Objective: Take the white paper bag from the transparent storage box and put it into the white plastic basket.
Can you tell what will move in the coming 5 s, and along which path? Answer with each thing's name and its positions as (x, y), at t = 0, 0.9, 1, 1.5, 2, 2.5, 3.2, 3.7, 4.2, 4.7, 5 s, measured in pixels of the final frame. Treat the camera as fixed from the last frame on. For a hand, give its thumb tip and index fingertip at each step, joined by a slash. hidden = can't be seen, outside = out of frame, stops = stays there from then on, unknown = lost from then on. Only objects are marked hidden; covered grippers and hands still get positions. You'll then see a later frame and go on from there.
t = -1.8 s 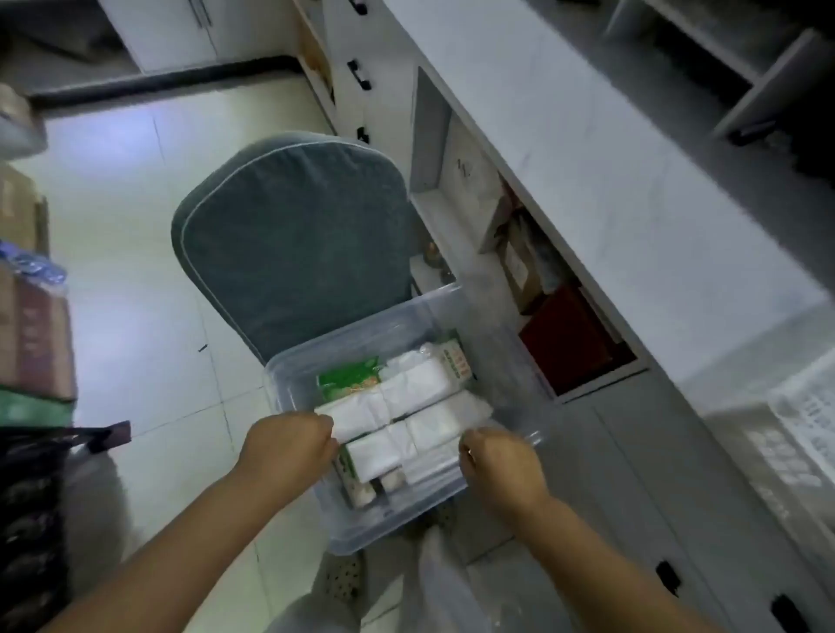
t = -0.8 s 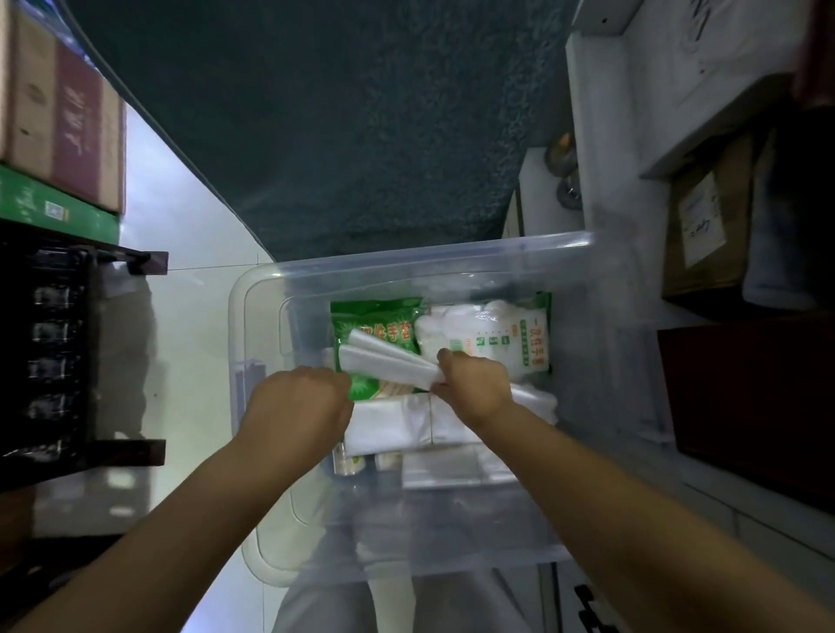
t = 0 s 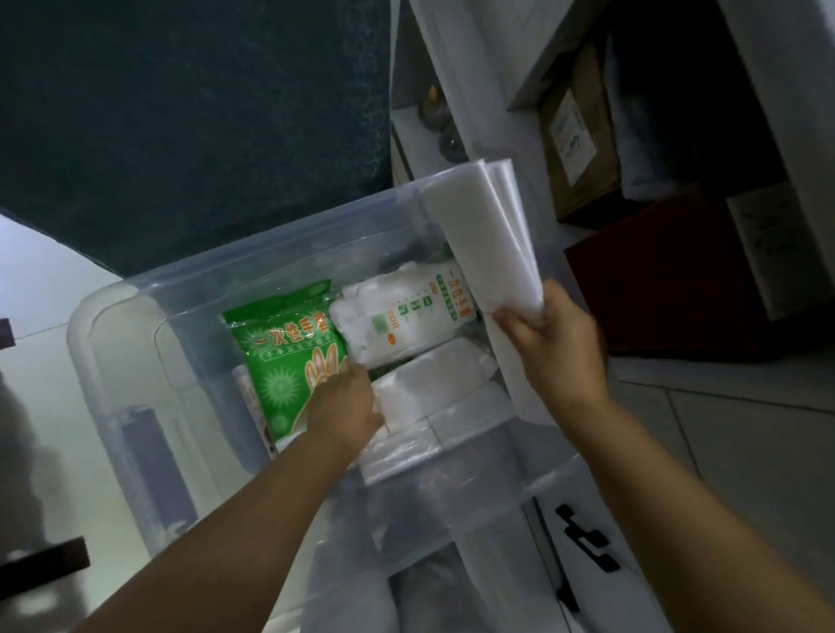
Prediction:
large banded bundle of white bags: (506, 287) hidden hidden hidden hidden hidden hidden outside outside hidden hidden
large banded bundle of white bags: (404, 394) hidden hidden hidden outside outside stops

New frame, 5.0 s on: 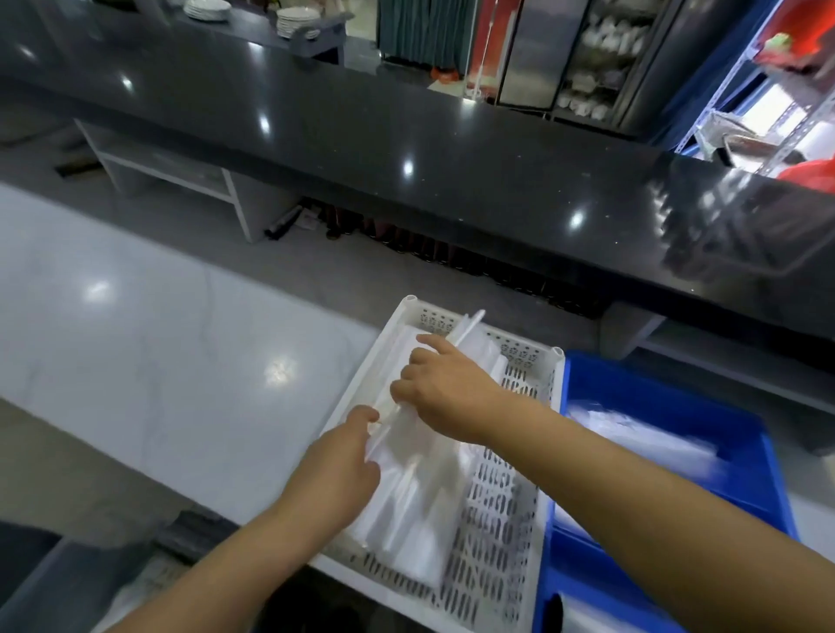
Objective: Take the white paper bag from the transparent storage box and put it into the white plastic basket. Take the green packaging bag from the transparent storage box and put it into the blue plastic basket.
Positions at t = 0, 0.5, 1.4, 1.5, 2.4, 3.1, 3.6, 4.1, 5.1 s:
loose stack of white bags: (424, 457) (411, 442) (400, 444) stops
small banded bundle of plastic bags: outside outside outside outside outside (171, 627) (174, 615) (174, 615) hidden
left hand: (371, 453)/(378, 403) (429, 504)/(425, 426) outside outside outside outside outside outside outside
right hand: (424, 388)/(404, 394) (455, 396)/(450, 382) (162, 553)/(165, 558) (92, 632)/outside outside outside outside outside outside

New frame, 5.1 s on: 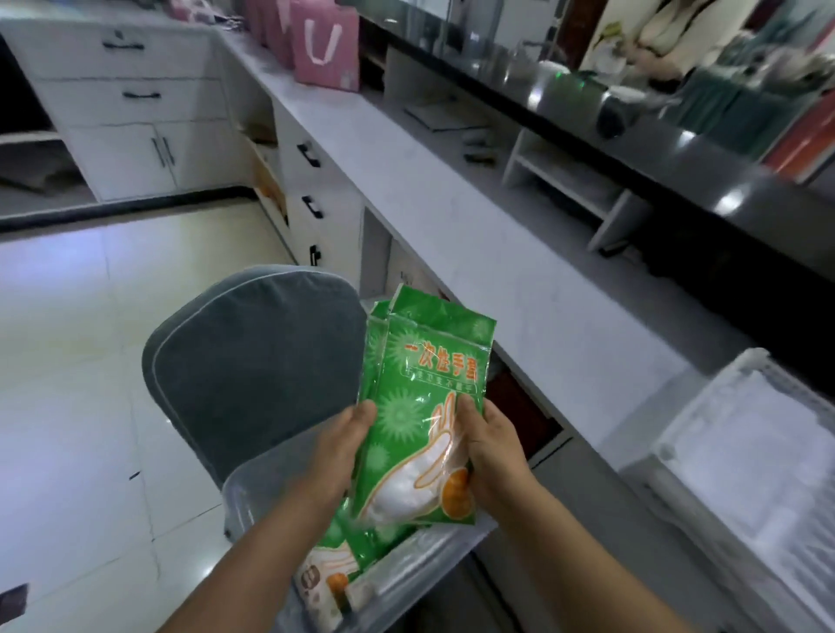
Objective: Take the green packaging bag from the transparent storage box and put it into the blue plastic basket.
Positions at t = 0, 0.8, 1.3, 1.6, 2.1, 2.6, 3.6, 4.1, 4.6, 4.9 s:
green pack of disposable gloves: (378, 359) (773, 421) outside outside outside outside outside outside stops
green pack of disposable gloves: (425, 411) outside outside outside outside outside outside outside outside outside
left hand: (387, 409)/(398, 418) outside outside outside outside outside outside outside outside outside
right hand: (455, 398)/(443, 404) outside outside outside outside outside outside outside outside outside

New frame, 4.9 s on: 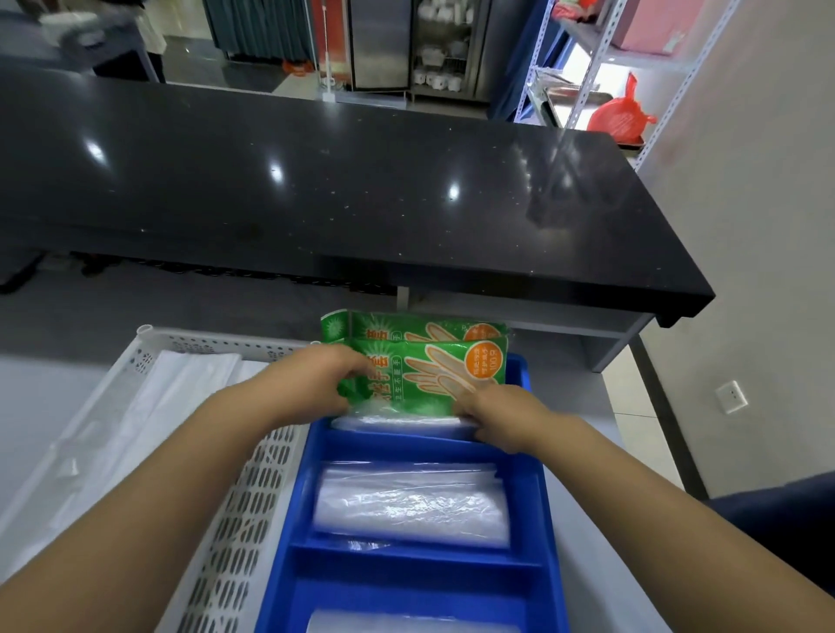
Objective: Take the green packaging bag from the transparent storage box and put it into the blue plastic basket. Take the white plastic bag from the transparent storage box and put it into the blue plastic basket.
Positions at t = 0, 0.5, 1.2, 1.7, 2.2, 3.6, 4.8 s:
green pack of disposable gloves: (417, 328) (417, 328) (424, 327) (441, 336) (438, 329) stops
green pack of disposable gloves: (417, 373) (418, 373) (422, 374) (437, 379) (435, 368) stops
loose clear plastic gloves: (404, 423) (429, 422) (422, 421) (422, 421) (428, 421) (459, 408) (459, 408)
left hand: (344, 404)/(376, 368) (378, 416)/(395, 413) (354, 356)/(357, 344) (365, 341)/(364, 309) (423, 431)/(423, 398) (88, 613)/(106, 596) outside
right hand: (475, 429)/(473, 426) (474, 419)/(464, 391) (478, 375)/(479, 370) (496, 357)/(500, 341) (446, 433)/(432, 396) (316, 494)/(324, 503) outside

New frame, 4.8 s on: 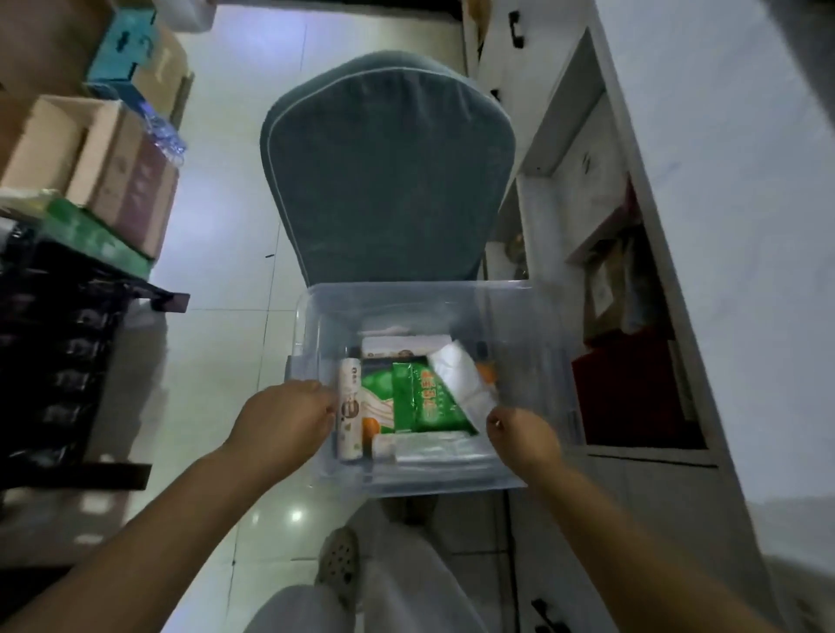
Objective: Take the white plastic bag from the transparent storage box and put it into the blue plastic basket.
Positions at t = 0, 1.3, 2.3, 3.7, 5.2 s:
small banded bundle of plastic bags: (463, 382) (428, 323) (373, 352) outside hidden
small banded bundle of clear bags: (441, 449) (441, 449) (435, 424) outside hidden
left hand: (335, 405)/(334, 411) (421, 334)/(419, 326) (360, 357)/(359, 357) outside unknown
right hand: (493, 421)/(493, 425) (436, 326)/(427, 326) (452, 419)/(447, 410) outside unknown

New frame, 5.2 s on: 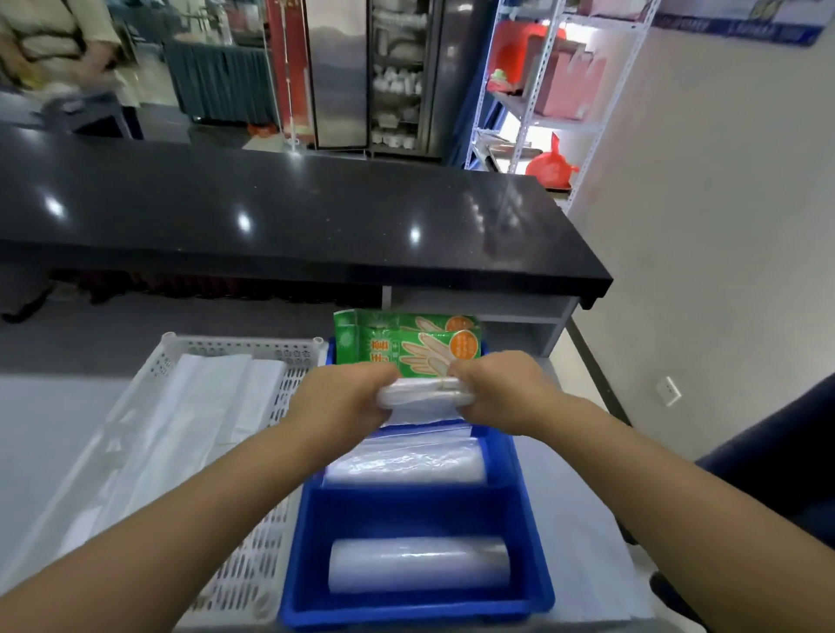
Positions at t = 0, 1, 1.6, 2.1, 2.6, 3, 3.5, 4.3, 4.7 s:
small banded bundle of plastic bags: (424, 394) (449, 363) (396, 439) (396, 429) (412, 421) (413, 422) (403, 426) (411, 441) (411, 441)
small banded bundle of clear bags: (424, 402) (448, 355) (395, 431) (395, 421) (411, 413) (413, 414) (402, 419) (411, 432) (411, 432)
loose folded clear plastic bags: (407, 459) (417, 460) (419, 467) (417, 461) (415, 453) (416, 448) (408, 458) (419, 497) (419, 497)
left hand: (388, 407)/(390, 392) (407, 474)/(400, 456) (408, 472)/(407, 477) (406, 469)/(409, 466) (379, 455)/(378, 445) (387, 446)/(382, 410) (366, 452)/(347, 422) (312, 488)/(311, 485) outside
right hand: (453, 404)/(448, 378) (472, 381)/(471, 369) (430, 450)/(427, 437) (422, 445)/(411, 409) (447, 455)/(440, 452) (442, 448)/(446, 428) (456, 421)/(450, 416) (440, 450)/(441, 455) (302, 558)/(325, 564)

